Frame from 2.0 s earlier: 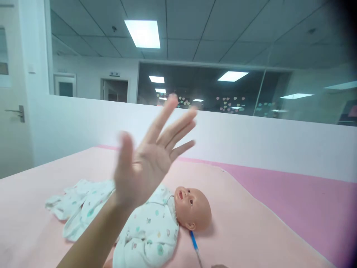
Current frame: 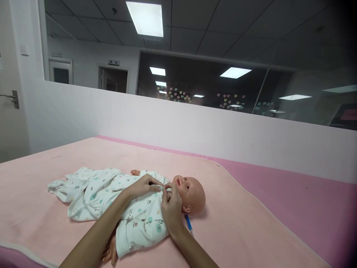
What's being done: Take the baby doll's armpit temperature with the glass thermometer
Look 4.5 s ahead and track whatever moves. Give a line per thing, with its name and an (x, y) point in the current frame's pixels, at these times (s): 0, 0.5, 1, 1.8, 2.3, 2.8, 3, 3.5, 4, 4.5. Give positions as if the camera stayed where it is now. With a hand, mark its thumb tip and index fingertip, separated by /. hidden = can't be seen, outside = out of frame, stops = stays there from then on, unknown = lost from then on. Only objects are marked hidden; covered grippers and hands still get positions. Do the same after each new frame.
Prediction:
left hand: (162, 190)/(167, 188) (162, 189)/(164, 189) (159, 191)/(160, 184) (159, 190)/(162, 182) (161, 189)/(162, 181) (160, 183)/(162, 180) (157, 176)/(158, 174) (144, 191)/(147, 185) (142, 192)/(145, 190) (143, 192)/(145, 189)
right hand: (165, 190)/(164, 188) (166, 189)/(164, 188) (166, 191)/(160, 189) (162, 193)/(159, 187) (163, 192)/(159, 188) (164, 190)/(158, 188) (160, 192)/(157, 191) (159, 189)/(157, 186) (152, 191)/(153, 192) (153, 188)/(153, 191)

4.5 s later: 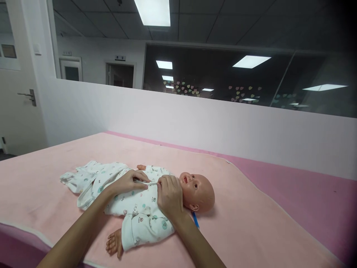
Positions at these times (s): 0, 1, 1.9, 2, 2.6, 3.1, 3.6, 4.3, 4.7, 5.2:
left hand: (149, 187)/(151, 184) (150, 185)/(152, 186) (150, 185)/(154, 183) (150, 186)/(154, 184) (137, 188)/(140, 180) stops
right hand: (159, 184)/(159, 186) (161, 183)/(160, 187) (160, 182)/(159, 185) (160, 183)/(159, 185) (155, 182)/(153, 181) (145, 180)/(144, 184) stops

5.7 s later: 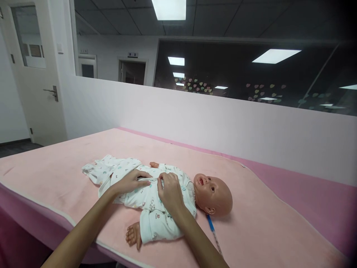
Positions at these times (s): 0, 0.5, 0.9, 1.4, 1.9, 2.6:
left hand: (151, 183)/(157, 179) (150, 183)/(155, 179) (151, 182)/(154, 179) (151, 183)/(155, 178) (150, 183)/(155, 185) (151, 188)/(152, 186)

